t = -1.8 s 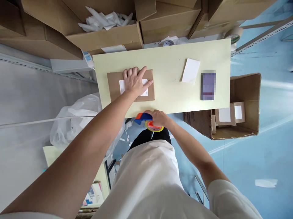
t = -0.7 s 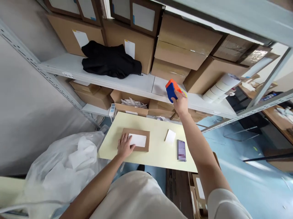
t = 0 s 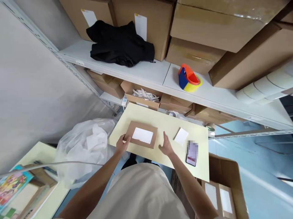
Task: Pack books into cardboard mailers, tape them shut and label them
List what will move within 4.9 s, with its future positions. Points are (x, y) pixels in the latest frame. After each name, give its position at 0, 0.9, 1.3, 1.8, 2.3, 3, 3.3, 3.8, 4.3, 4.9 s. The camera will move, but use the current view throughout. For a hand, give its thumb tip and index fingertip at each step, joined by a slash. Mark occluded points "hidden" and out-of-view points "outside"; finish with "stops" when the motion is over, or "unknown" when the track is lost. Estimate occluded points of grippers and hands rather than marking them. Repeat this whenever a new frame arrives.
brown cardboard mailer: (141, 134) (151, 137) stops
white adhesive label: hidden hidden hidden (182, 136) (182, 135) (188, 133) (189, 132) (186, 130) (180, 130) (180, 127)
left hand: (129, 137)/(126, 134) (142, 137)/(142, 125) (147, 145)/(151, 133) (157, 146)/(159, 134) (177, 138)/(176, 133) (182, 136)/(184, 130) (185, 128)/(184, 128) (183, 129)/(185, 124) (181, 128)/(180, 131) (178, 120)/(176, 123)
right hand: (160, 142)/(163, 129) (158, 148)/(167, 139) (149, 149)/(159, 137) (178, 144)/(180, 138) (181, 143)/(178, 141) (188, 136)/(186, 137) (191, 136)/(192, 132) (184, 133)/(181, 136) (182, 136)/(180, 135) (184, 137)/(187, 129)

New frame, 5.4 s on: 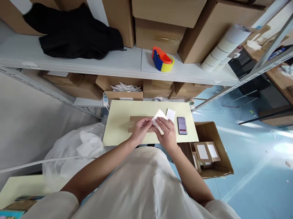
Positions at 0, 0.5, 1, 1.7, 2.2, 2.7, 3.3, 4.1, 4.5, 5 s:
white adhesive label: (159, 119) (143, 136) (138, 139) (130, 126) (145, 113) (168, 109) (146, 116) (143, 137) (145, 124) (144, 124)
left hand: (153, 122)/(152, 121) (137, 143)/(139, 141) (133, 145)/(134, 146) (133, 135)/(134, 137) (128, 114)/(127, 115) unknown
right hand: (156, 127)/(154, 118) (147, 142)/(139, 137) (141, 146)/(134, 142) (134, 136)/(133, 135) (153, 115)/(155, 118) (172, 111)/(173, 114) (148, 128)/(146, 126) (154, 133)/(155, 135) (155, 122)/(158, 119) (155, 123)/(156, 120)

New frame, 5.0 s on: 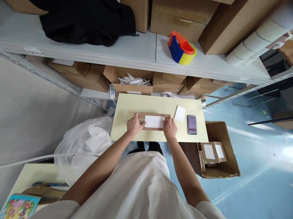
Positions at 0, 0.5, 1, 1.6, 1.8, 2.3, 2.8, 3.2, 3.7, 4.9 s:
brown cardboard mailer: (154, 122) (154, 120) (154, 122) (159, 126) (179, 133) (232, 160) (230, 164) hidden hidden hidden
white adhesive label: (154, 122) (155, 120) (155, 121) (159, 126) (179, 133) (232, 161) (230, 164) hidden hidden hidden
left hand: (145, 123)/(140, 115) (150, 129)/(150, 117) (142, 122)/(137, 115) (148, 124)/(145, 119) (168, 127)/(163, 121) (225, 148)/(219, 139) (218, 146)/(213, 141) (175, 139)/(170, 137) (104, 168)/(107, 164) outside
right hand: (165, 121)/(167, 118) (160, 128)/(164, 119) (165, 125)/(171, 119) (173, 132)/(175, 130) (196, 145)/(194, 142) (246, 178)/(243, 176) (233, 166)/(232, 162) (203, 143)/(199, 140) (131, 159)/(127, 153) (68, 206)/(66, 205)

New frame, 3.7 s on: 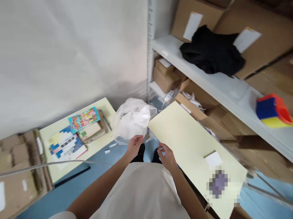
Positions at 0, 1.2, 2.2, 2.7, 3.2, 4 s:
colorful turquoise children's book: (84, 119) (84, 119) (91, 132) (92, 131) (138, 142) (188, 145)
left hand: (144, 138)/(143, 138) (76, 144)/(77, 144) (72, 142)/(69, 144) (58, 134)/(66, 133) (128, 128)/(130, 123) (180, 151)/(177, 148)
right hand: (159, 151)/(157, 144) (108, 138)/(106, 136) (97, 135)/(102, 133) (101, 133)/(109, 129) (145, 146)/(143, 140) (201, 157)/(196, 152)

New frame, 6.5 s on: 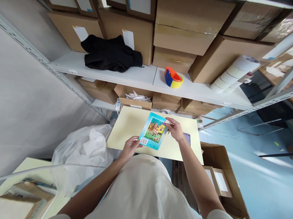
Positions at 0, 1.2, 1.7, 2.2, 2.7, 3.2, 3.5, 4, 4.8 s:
colorful turquoise children's book: (154, 131) (159, 139) (165, 134) (161, 136) (140, 123) (129, 116) stops
right hand: (165, 124)/(165, 120) (168, 123)/(167, 123) (173, 121)/(171, 120) (169, 140)/(165, 138) (147, 124)/(148, 124) (134, 120)/(135, 119) (134, 121)/(135, 120) (134, 121)/(135, 120) (185, 78)/(185, 80)

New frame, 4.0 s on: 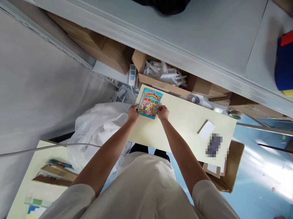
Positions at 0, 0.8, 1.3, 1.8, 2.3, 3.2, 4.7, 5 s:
orange and blue tape dispenser with yellow tape: (285, 64) (285, 64) outside (197, 136) (190, 136) (194, 136) stops
left hand: (137, 111)/(140, 106) (266, 99)/(266, 85) outside (195, 143)/(193, 137) (187, 142)/(184, 135) (153, 144)/(152, 139) (90, 156)/(94, 151) (92, 152)/(92, 148)
right hand: (157, 109)/(158, 108) outside outside (200, 147)/(203, 140) (191, 146)/(195, 139) (188, 144)/(186, 136) (76, 159)/(73, 160) (80, 155)/(82, 150)

